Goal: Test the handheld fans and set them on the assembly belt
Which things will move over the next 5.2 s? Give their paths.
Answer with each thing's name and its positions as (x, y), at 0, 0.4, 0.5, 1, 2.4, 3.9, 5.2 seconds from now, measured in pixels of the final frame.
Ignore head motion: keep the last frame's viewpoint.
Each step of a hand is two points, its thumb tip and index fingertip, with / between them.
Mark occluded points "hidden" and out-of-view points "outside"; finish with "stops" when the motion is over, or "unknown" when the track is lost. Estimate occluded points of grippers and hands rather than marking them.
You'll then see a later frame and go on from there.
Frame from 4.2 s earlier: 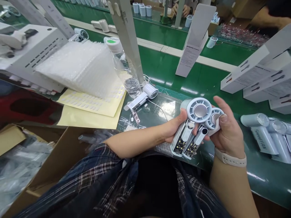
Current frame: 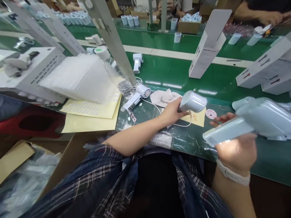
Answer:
light blue handheld fan: (192, 104) (186, 103) (190, 106) (193, 110) (192, 113) (150, 104) (138, 94)
light blue handheld fan: (246, 123) (217, 117) (212, 118) (215, 116) (219, 124) (271, 141) (159, 61)
left hand: (189, 112)/(187, 101) (183, 103)/(189, 104) (186, 107)/(193, 107) (191, 123)/(199, 109) (191, 127)/(193, 112) (150, 127)/(157, 81) (146, 100)/(140, 96)
right hand: (257, 129)/(233, 115) (210, 122)/(211, 119) (211, 121)/(208, 118) (219, 116)/(206, 116) (203, 128)/(212, 114) (249, 143)/(271, 101) (157, 72)/(158, 72)

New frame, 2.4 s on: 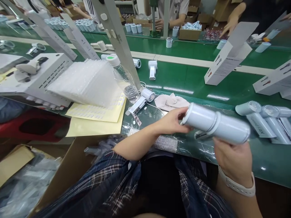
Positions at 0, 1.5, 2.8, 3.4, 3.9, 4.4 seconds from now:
light blue handheld fan: (198, 119) (163, 111) (144, 99) (154, 108) (159, 102) (159, 100)
light blue handheld fan: (226, 130) (279, 148) (163, 68) hidden hidden hidden
light blue handheld fan: (142, 101) (142, 101) hidden (168, 107) (171, 99) (170, 98)
white charging cable: (159, 110) (159, 110) (159, 110) (186, 129) (156, 150) (152, 152)
left hand: (199, 133)/(199, 118) (166, 134)/(169, 89) (152, 106)/(145, 101) (146, 103)/(162, 109) (149, 97)/(166, 105) (151, 91)/(165, 103)
right hand: (210, 134)/(218, 121) (259, 150)/(275, 110) (162, 79)/(162, 79) (192, 119)/(193, 115) (178, 134)/(181, 138) (161, 150)/(158, 152)

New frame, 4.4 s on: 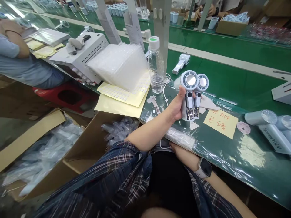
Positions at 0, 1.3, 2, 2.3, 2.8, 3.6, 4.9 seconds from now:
light blue handheld fan: (188, 93) (189, 93) (189, 98) (191, 90) (210, 104) stops
light blue handheld fan: (200, 93) (202, 88) (207, 89) (203, 84) (254, 118) (237, 116) (234, 121)
white charging cable: (163, 142) (179, 138) (182, 138) (187, 121) stops
left hand: (184, 81)/(193, 97) (180, 89)/(193, 101) (179, 95)/(194, 106) (189, 91)/(203, 96) (218, 118)/(215, 106) (218, 121)/(210, 108) (217, 116)/(210, 110)
right hand: (173, 144)/(169, 144) (192, 123)/(189, 131) (200, 122)/(195, 132) (213, 123)/(211, 122) (231, 127)/(236, 118) (223, 125)/(224, 118) (224, 127)/(224, 122)

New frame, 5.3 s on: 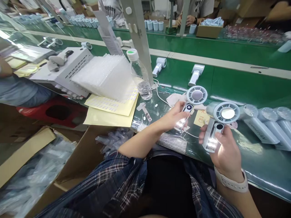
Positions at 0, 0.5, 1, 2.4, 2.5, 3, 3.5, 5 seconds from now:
light blue handheld fan: (191, 106) (161, 112) (161, 111) (169, 106) (167, 107) (163, 104) (163, 105) (160, 108)
light blue handheld fan: (218, 124) (203, 123) (204, 124) (234, 134) (231, 133) (227, 131) (232, 131) (205, 135)
left hand: (193, 113)/(187, 107) (164, 120)/(162, 111) (164, 124)/(163, 110) (170, 111)/(167, 106) (166, 110)/(164, 105) (163, 108)/(165, 107) (165, 110)/(165, 109) (159, 117)/(158, 109)
right hand: (213, 129)/(213, 123) (196, 130)/(199, 123) (197, 132)/(200, 126) (252, 139)/(218, 131) (246, 138)/(216, 129) (227, 127)/(207, 121) (252, 138)/(215, 128) (198, 134)/(195, 130)

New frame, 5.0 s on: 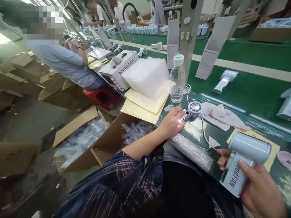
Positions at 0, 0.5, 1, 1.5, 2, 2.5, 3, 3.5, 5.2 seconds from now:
light blue handheld fan: (243, 160) (233, 157) (230, 155) (229, 155) (228, 154) (229, 154) (232, 154) (246, 158) (196, 130)
left hand: (184, 122)/(186, 114) (183, 123)/(185, 116) (157, 106)/(158, 101) (157, 101)/(160, 101) (173, 107)/(175, 108) (186, 114)/(184, 116) (160, 101)/(161, 102) (218, 144)/(208, 141) (193, 151)/(194, 129)
right hand: (234, 156)/(227, 149) (225, 151)/(222, 146) (223, 150)/(222, 145) (222, 150)/(220, 144) (222, 150)/(220, 144) (222, 150)/(220, 145) (239, 152)/(225, 145) (254, 160)/(233, 149) (212, 139)/(220, 136)

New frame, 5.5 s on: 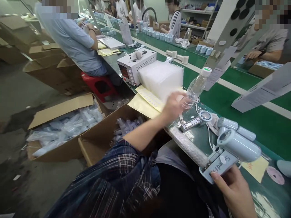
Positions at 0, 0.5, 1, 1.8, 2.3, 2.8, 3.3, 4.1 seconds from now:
light blue handheld fan: (197, 120) (197, 120) (197, 120) (197, 120) (197, 120) (198, 124) (215, 149) (220, 154)
light blue handheld fan: (230, 154) (227, 165) (244, 175) (218, 173) (211, 155) hidden hidden hidden
bubble wrap bag: hidden (171, 78) (199, 126) (199, 124) hidden hidden hidden hidden
bubble wrap bag: hidden hidden hidden hidden hidden hidden (170, 78) (192, 123)
left hand: (190, 110)/(189, 104) (165, 74)/(164, 75) (207, 156)/(207, 157) (220, 156)/(238, 163) (209, 140)/(232, 121) (156, 90)/(153, 83) (174, 86)/(164, 84) (203, 144)/(206, 144)
right hand: (205, 169)/(211, 162) (218, 175)/(214, 163) (240, 185)/(233, 181) (218, 178)/(217, 166) (203, 164)/(193, 145) (183, 131)/(186, 128) (227, 168)/(233, 152) (222, 178)/(224, 164)

